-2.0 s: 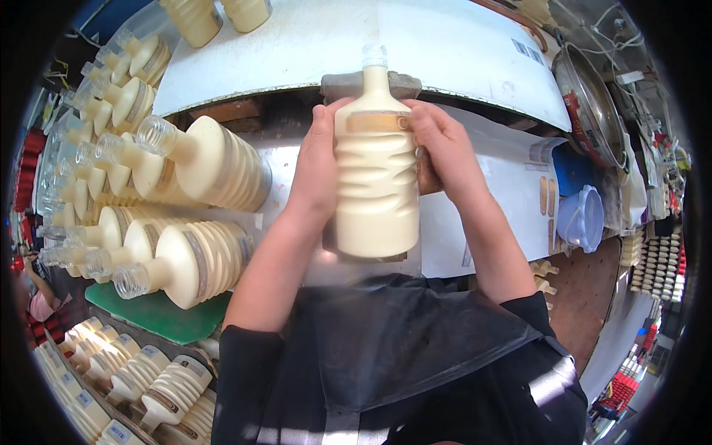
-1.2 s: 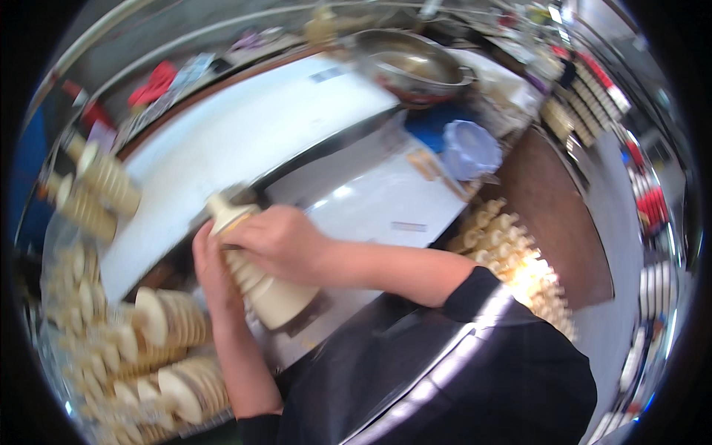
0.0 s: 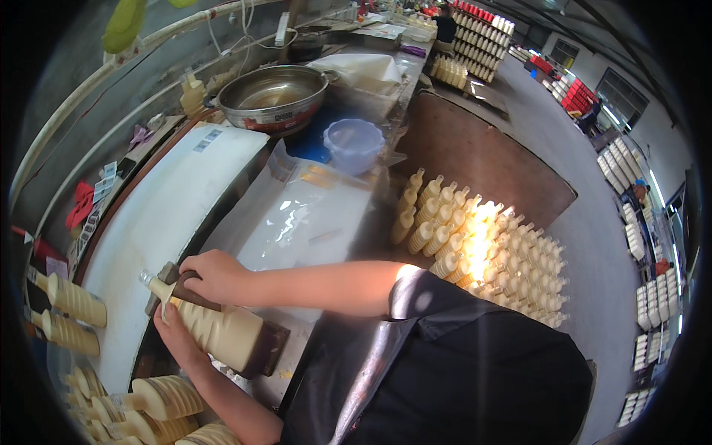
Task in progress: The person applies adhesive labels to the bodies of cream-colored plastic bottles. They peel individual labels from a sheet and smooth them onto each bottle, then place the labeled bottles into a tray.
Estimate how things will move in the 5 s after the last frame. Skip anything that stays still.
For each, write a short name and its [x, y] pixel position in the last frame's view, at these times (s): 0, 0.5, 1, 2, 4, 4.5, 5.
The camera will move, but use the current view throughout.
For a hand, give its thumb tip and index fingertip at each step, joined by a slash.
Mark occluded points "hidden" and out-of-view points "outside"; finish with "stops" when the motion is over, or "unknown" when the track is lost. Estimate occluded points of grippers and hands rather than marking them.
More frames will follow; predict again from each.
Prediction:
flat brown scraper: [194, 293] [209, 305] [215, 315] [203, 320] stops
left hand: [161, 306]/[166, 299] [161, 305]/[159, 301] [161, 310]/[166, 302] [152, 323]/[160, 310] unknown
right hand: [190, 282]/[186, 274] [188, 283]/[195, 285] [181, 306]/[184, 284] [180, 310]/[183, 292] stops

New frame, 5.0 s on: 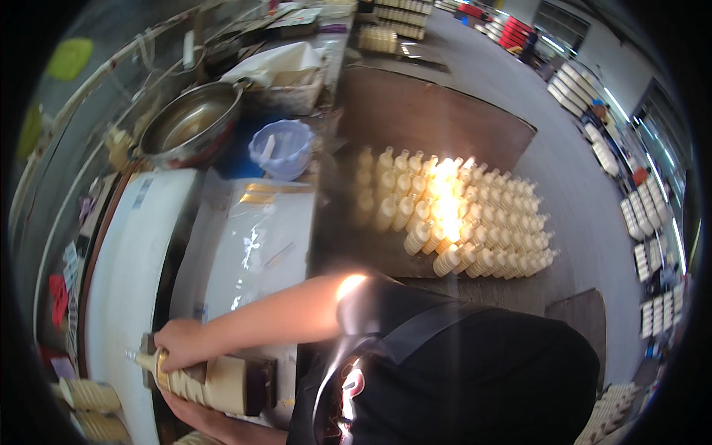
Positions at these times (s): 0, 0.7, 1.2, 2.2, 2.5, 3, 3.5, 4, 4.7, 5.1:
cream ribbed bottle with gold label: [202, 382] [205, 371] [207, 367] [200, 387] [201, 382] [204, 374] stops
flat brown scraper: [196, 372] [213, 345] [225, 338] [240, 367] [221, 347] [209, 343] [206, 344] [207, 343] [178, 397] [146, 367]
left hand: [164, 384]/[158, 370] [175, 382]/[167, 366] [191, 366]/[173, 373] [186, 403]/[171, 379] [184, 391]/[169, 378] [161, 381]/[164, 367] [163, 382]/[167, 364] [165, 386]/[167, 366] [171, 406]/[169, 371] [169, 390]/[169, 373]
right hand: [171, 371]/[167, 352] [174, 353]/[169, 328] [192, 351]/[187, 335] [202, 363]/[175, 352] [181, 349]/[169, 344] [167, 353]/[171, 349] [165, 351]/[171, 346] [166, 349]/[171, 344] [190, 388]/[176, 396] [141, 362]/[129, 352]

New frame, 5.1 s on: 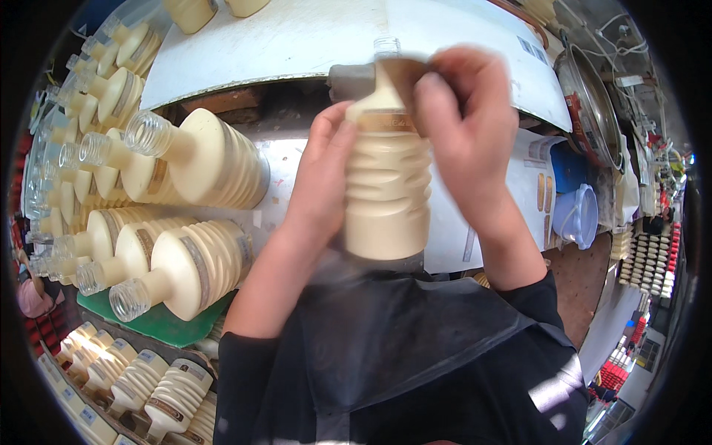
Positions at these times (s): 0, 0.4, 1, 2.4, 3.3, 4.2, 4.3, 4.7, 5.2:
flat brown scraper: [412, 91] [429, 91] [437, 93] [441, 90] [427, 89] [488, 230] [493, 224] [500, 178] [483, 226]
clear label strip with gold emblem: hidden hidden hidden hidden hidden hidden hidden [530, 147] [503, 166]
left hand: [338, 113]/[355, 104] [354, 104]/[360, 103] [396, 168]/[360, 118] [339, 111]/[370, 114] [389, 186]/[355, 109] [370, 191]/[318, 122] stops
right hand: [426, 86]/[433, 60] [437, 91]/[449, 60] [441, 87]/[450, 61] [441, 93]/[455, 67] [432, 96]/[450, 68] [497, 192]/[498, 186] [504, 193]/[510, 182] [518, 160]/[517, 157] [498, 196]/[497, 183]

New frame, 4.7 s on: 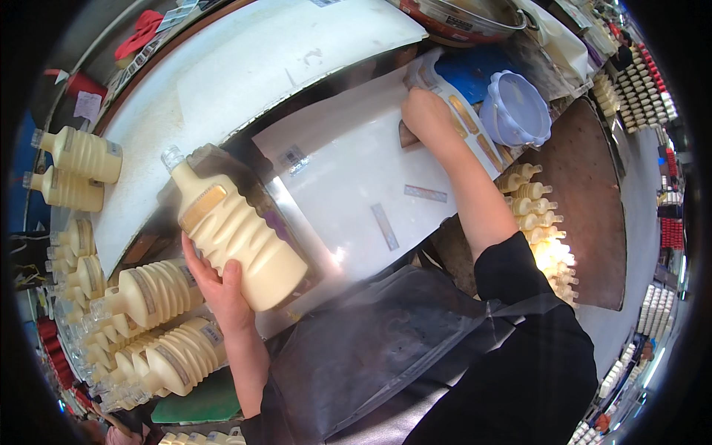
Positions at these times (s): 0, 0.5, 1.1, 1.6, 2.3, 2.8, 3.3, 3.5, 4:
flat brown scraper: [407, 135] [415, 195] [477, 231] [480, 227] [364, 318] [357, 301] [343, 277] [345, 262] [343, 274]
clear label strip with gold emblem: [416, 82] [397, 124] [451, 159] [463, 192] [272, 257] [269, 284] [268, 262] stops
left hand: [233, 258]/[188, 233] [232, 257]/[189, 231] [221, 259]/[183, 242] [292, 279]/[280, 271] [273, 305]/[271, 291] [252, 299]/[253, 294] [251, 280]/[249, 288] [240, 280]/[237, 277] [250, 279]/[228, 264]
right hand: [412, 105]/[412, 102] [409, 157]/[404, 144] [473, 199]/[458, 172] [464, 194]/[455, 189] [312, 285]/[276, 257] [296, 274]/[302, 270] [292, 248]/[302, 247] [295, 235]/[297, 231] [284, 257]/[285, 225]

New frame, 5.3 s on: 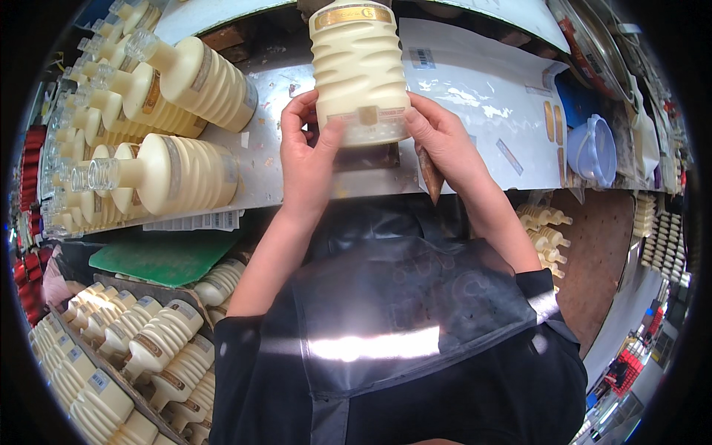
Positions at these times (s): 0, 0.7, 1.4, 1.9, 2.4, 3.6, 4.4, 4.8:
flat brown scraper: [431, 174] [426, 176] [443, 162] [451, 185] [440, 176] [428, 174] [422, 141] [425, 132]
clear label strip with gold emblem: [368, 116] [370, 118] [399, 111] [341, 112] [362, 115] [369, 116] stops
left hand: [345, 118]/[317, 94] [351, 121]/[319, 95] [376, 139]/[319, 86] [344, 140]/[303, 102] [354, 147]/[309, 103] [345, 123]/[315, 98] [336, 111]/[319, 90] [324, 115]/[317, 93]
right hand: [396, 116]/[392, 100] [395, 116]/[390, 100] [426, 99]/[405, 110] [433, 132]/[404, 109] [426, 128]/[401, 110] [405, 109]/[399, 94] [420, 129]/[428, 117] [431, 121]/[438, 97]

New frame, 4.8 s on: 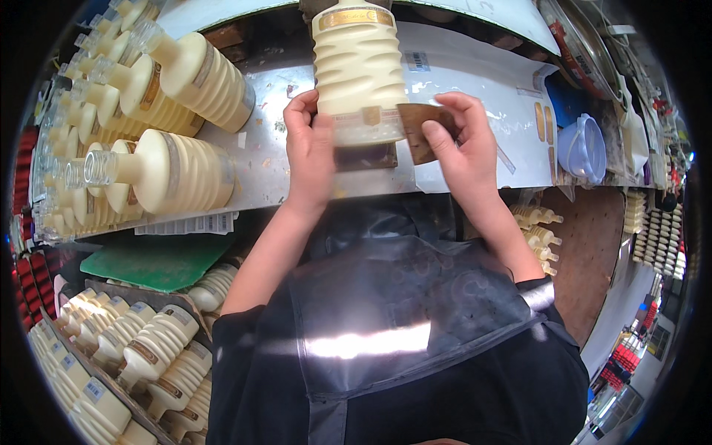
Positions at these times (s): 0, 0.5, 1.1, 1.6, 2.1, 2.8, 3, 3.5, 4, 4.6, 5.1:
flat brown scraper: [424, 131] [389, 113] [354, 156] [414, 169] [412, 175] [359, 155] [387, 121] [387, 148] [391, 147] [394, 144] [426, 122]
clear label strip with gold emblem: [372, 116] [384, 116] [396, 114] [377, 117] [375, 119] [396, 115] [397, 113] [358, 122] [354, 124] [359, 121] [362, 121]
left hand: [324, 115]/[317, 93] [364, 144]/[325, 99] [368, 137]/[331, 93] [349, 120]/[314, 86] [339, 118]/[316, 88] [378, 140]/[331, 94] [378, 139]/[333, 95] [362, 138]/[313, 97] [344, 116]/[310, 91] [317, 115]/[307, 91] [311, 117]/[309, 91]
right hand: [429, 120]/[436, 98] [413, 125]/[404, 108] [378, 182]/[355, 165] [393, 114]/[411, 96] [384, 122]/[398, 107] [392, 178]/[372, 167] [407, 160]/[393, 139] [400, 137]/[402, 115] [406, 142]/[408, 121] [407, 137]/[409, 116] [434, 115]/[439, 98]

